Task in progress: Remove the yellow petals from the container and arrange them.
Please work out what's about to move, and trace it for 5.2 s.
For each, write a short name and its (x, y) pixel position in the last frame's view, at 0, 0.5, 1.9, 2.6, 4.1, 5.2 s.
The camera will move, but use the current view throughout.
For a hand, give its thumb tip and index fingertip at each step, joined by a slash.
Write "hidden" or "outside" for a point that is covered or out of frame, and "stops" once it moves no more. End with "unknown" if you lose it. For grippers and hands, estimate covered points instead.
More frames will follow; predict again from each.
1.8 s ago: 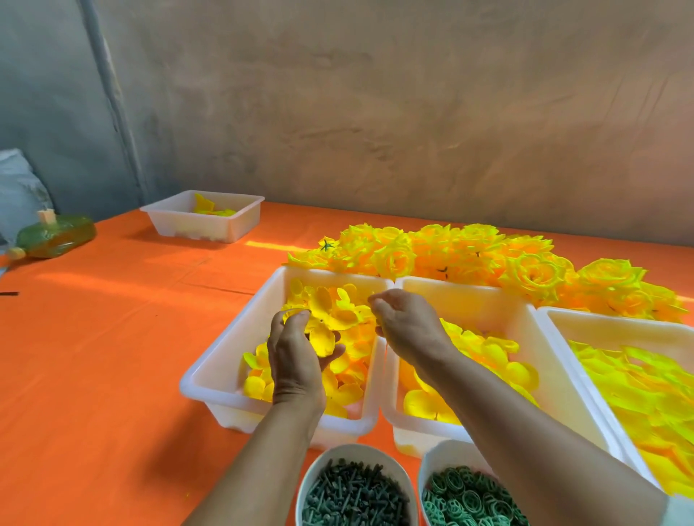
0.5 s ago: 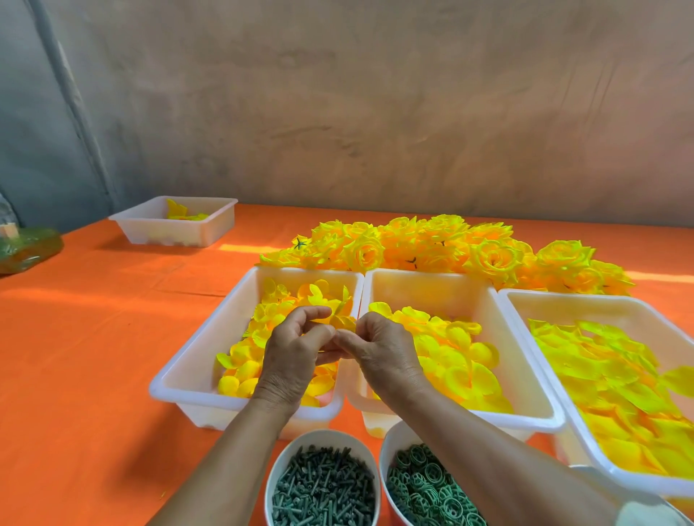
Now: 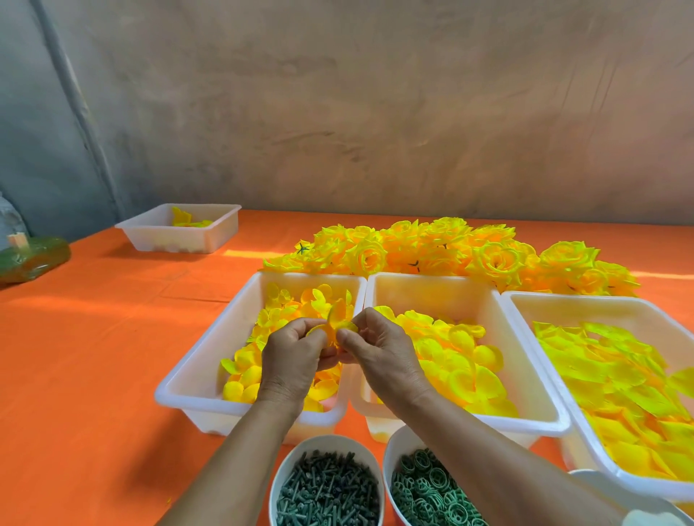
yellow fabric petal cluster: (334, 323) (320, 317) (336, 323) hidden hidden hidden
yellow fabric petal cluster: hidden hidden hidden (431, 335) (417, 353) (432, 357)
left hand: (321, 333)/(329, 326) (304, 326)/(314, 340) (332, 330)/(323, 338) (318, 359)/(280, 336) (419, 337)/(411, 346) (417, 343)/(427, 327)
right hand: (338, 333)/(347, 341) (335, 322)/(348, 332) (353, 333)/(358, 337) (433, 318)/(422, 329) (424, 337)/(422, 312) (427, 344)/(427, 347)

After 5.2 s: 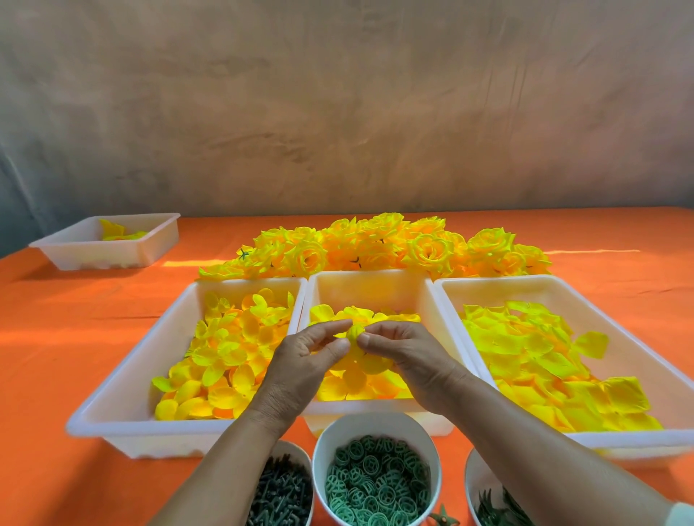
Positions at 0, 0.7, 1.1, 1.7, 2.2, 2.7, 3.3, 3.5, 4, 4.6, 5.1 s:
yellow fabric petal cluster: (360, 349) (364, 349) (356, 349) (344, 325) (335, 330) (323, 328) (325, 328) (322, 329) (364, 342) (352, 346) (361, 341)
yellow lobed petal layer: hidden hidden hidden hidden hidden (345, 226) (216, 365) stops
left hand: (346, 337)/(354, 320) (347, 344)/(359, 324) (343, 329)/(348, 340) (314, 331)/(316, 329) (338, 333)/(324, 322) (317, 324)/(321, 327) (314, 323)/(317, 322) (315, 325)/(318, 322) (339, 342)/(334, 332) (332, 332)/(337, 341) (338, 348)/(327, 339)
right hand: (354, 337)/(355, 341) (348, 340)/(382, 345) (340, 347)/(372, 347) (387, 286)/(388, 300) (346, 287)/(359, 302) (355, 203)/(359, 220) (310, 283)/(303, 284) (322, 370)/(321, 345) (349, 338)/(374, 344) (341, 349)/(365, 346) (358, 336)/(378, 335)

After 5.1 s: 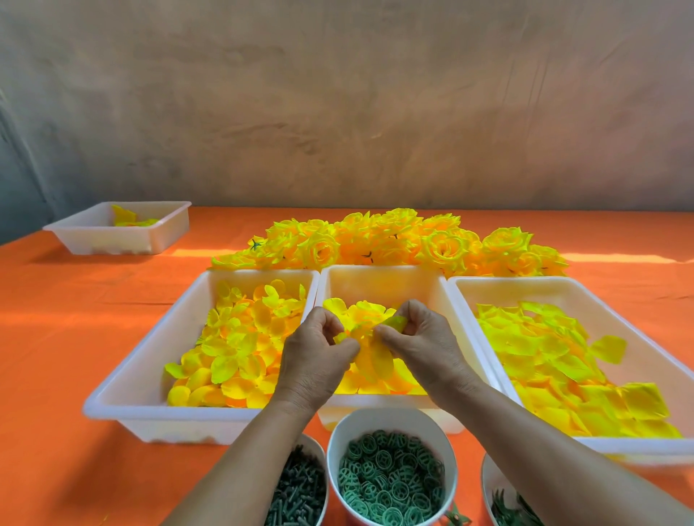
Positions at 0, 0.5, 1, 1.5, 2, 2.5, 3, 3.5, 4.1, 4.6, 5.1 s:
yellow fabric petal cluster: (376, 336) (393, 328) (407, 272) (281, 286) hidden hidden hidden hidden hidden hidden hidden
stack of cupped yellow petals: hidden hidden hidden hidden hidden hidden hidden hidden (379, 319) (389, 318) (395, 317)
left hand: (353, 342)/(343, 332) (323, 316)/(329, 321) (249, 293)/(256, 299) (198, 331)/(203, 320) (214, 335)/(205, 315) (355, 356)/(357, 339) (372, 329)/(362, 318) (347, 359)/(357, 338) (369, 333)/(364, 327) (372, 323)/(365, 315) (410, 335)/(396, 318)
right hand: (374, 330)/(394, 331) (393, 317)/(411, 317) (408, 270)/(423, 263) (281, 263)/(294, 274) (344, 308)/(337, 311) (419, 372)/(402, 384) (408, 357)/(388, 336) (400, 327)/(394, 304) (379, 364)/(386, 333) (387, 349)/(384, 336) (392, 350)/(413, 357)

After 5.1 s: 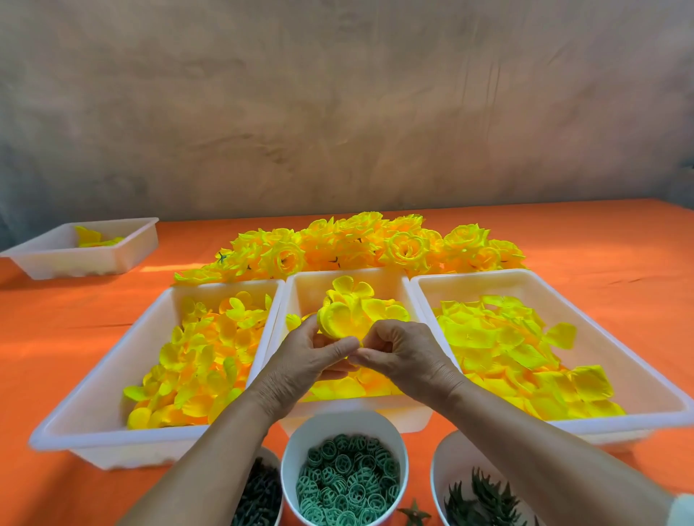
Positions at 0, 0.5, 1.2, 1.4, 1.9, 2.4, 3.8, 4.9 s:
stack of cupped yellow petals: (349, 321) (313, 313) (321, 311) (320, 312) (321, 320) (328, 322) (307, 318) (361, 316)
left hand: (362, 338)/(352, 322) (327, 323)/(329, 316) (324, 310)/(332, 317) (327, 311)/(331, 322) (335, 314)/(335, 329) (333, 320)/(338, 323) (322, 320)/(330, 317) (334, 340)/(330, 327)
right hand: (348, 354)/(367, 359) (384, 315)/(384, 320) (321, 340)/(322, 334) (325, 341)/(323, 348) (330, 341)/(337, 345) (343, 332)/(339, 346) (311, 330)/(322, 321) (350, 291)/(371, 304)

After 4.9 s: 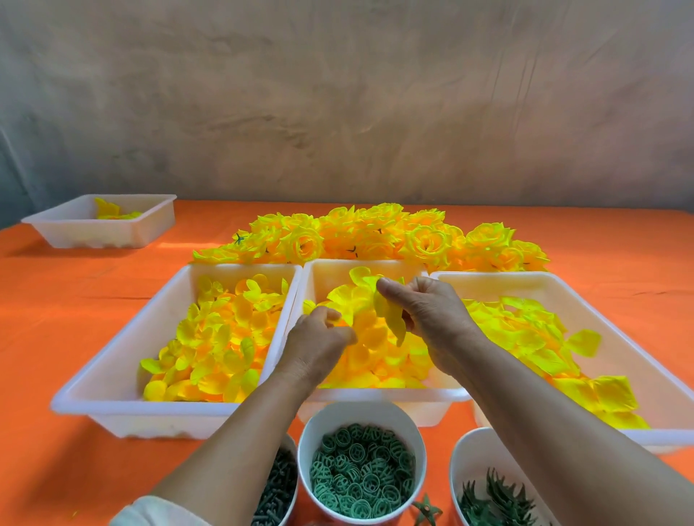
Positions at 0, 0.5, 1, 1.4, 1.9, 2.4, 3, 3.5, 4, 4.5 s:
stack of cupped yellow petals: (388, 307) (372, 327) (417, 264) (365, 280) (365, 280) hidden hidden hidden hidden hidden
left hand: (354, 329)/(348, 316) (378, 330)/(367, 321) (325, 303)/(315, 297) (338, 307)/(335, 306) (347, 316)/(334, 313) (363, 344)/(354, 342) (371, 347)/(357, 331) (441, 330)/(449, 324) (498, 374)/(503, 362) (506, 341)/(499, 345)
right hand: (375, 280)/(396, 296) (373, 293)/(372, 317) (450, 243)/(438, 265) (395, 271)/(410, 275) (361, 359)/(358, 344) (390, 347)/(383, 355) (535, 379)/(553, 382) (567, 360)/(562, 362) (570, 356)/(561, 355) (588, 325)/(580, 326)

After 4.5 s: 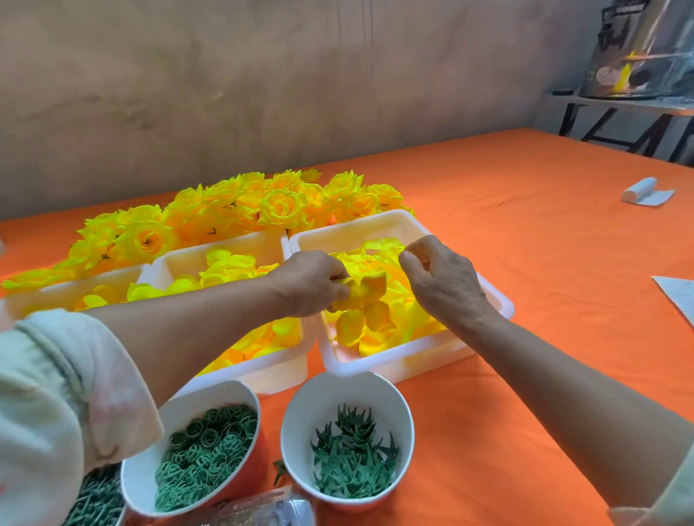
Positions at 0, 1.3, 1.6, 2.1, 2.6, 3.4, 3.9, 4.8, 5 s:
stack of large yellow petals: (361, 304) (352, 291) (352, 281) (329, 255) (320, 257) (304, 269) (325, 282) (342, 276) (334, 277)
large yellow petal layer: hidden hidden (398, 251) (386, 235) (367, 228) (357, 259) hidden hidden hidden
left hand: (344, 286)/(342, 291) (353, 304)/(345, 275) (345, 301)/(345, 282) (325, 264)/(322, 244) (312, 261)/(317, 238) (306, 254)/(309, 252) (327, 258)/(333, 263) (325, 288)/(336, 276) (336, 281)/(337, 279)
right hand: (404, 251)/(404, 254) (380, 285)/(383, 272) (429, 244)/(425, 239) (417, 254)/(396, 235) (398, 239)/(383, 228) (362, 252)/(390, 220) (315, 296)/(328, 271) (355, 258)/(356, 266) (347, 264)/(350, 272)

